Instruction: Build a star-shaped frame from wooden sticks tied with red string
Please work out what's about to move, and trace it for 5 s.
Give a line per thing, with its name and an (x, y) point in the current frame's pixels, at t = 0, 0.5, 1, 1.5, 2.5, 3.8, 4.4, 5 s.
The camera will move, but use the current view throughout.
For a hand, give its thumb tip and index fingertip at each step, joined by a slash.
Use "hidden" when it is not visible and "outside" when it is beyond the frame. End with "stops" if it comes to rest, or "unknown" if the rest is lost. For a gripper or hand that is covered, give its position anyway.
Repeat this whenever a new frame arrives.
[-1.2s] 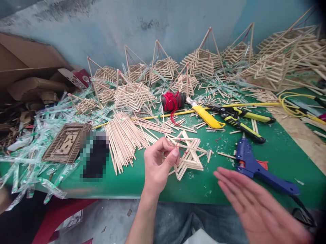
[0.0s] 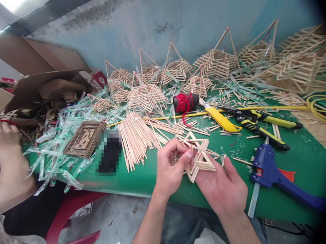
wooden stick star frame with red string: (196, 157) (196, 155) (196, 156) (195, 156) (193, 157) (189, 157) stops
left hand: (194, 149)/(187, 160) (193, 150)/(188, 161) (193, 149)/(187, 160) (190, 149)/(185, 159) (185, 150)/(182, 158) (153, 142)/(153, 148) (156, 145)/(158, 151) (157, 143)/(158, 150)
right hand: (226, 155)/(199, 146) (227, 153)/(198, 145) (222, 148)/(199, 142) (221, 148)/(197, 141) (218, 148)/(196, 139) (216, 148)/(195, 140) (218, 148)/(196, 140) (215, 150)/(196, 142)

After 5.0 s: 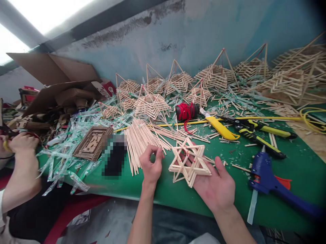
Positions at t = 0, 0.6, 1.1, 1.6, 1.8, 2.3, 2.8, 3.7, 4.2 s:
wooden stick star frame with red string: (189, 161) (188, 163) (188, 165) (189, 164) (188, 162) (191, 169) (196, 168) (190, 167) (190, 160)
left hand: (160, 149)/(161, 156) (162, 150)/(162, 157) (167, 147)/(165, 139) unknown

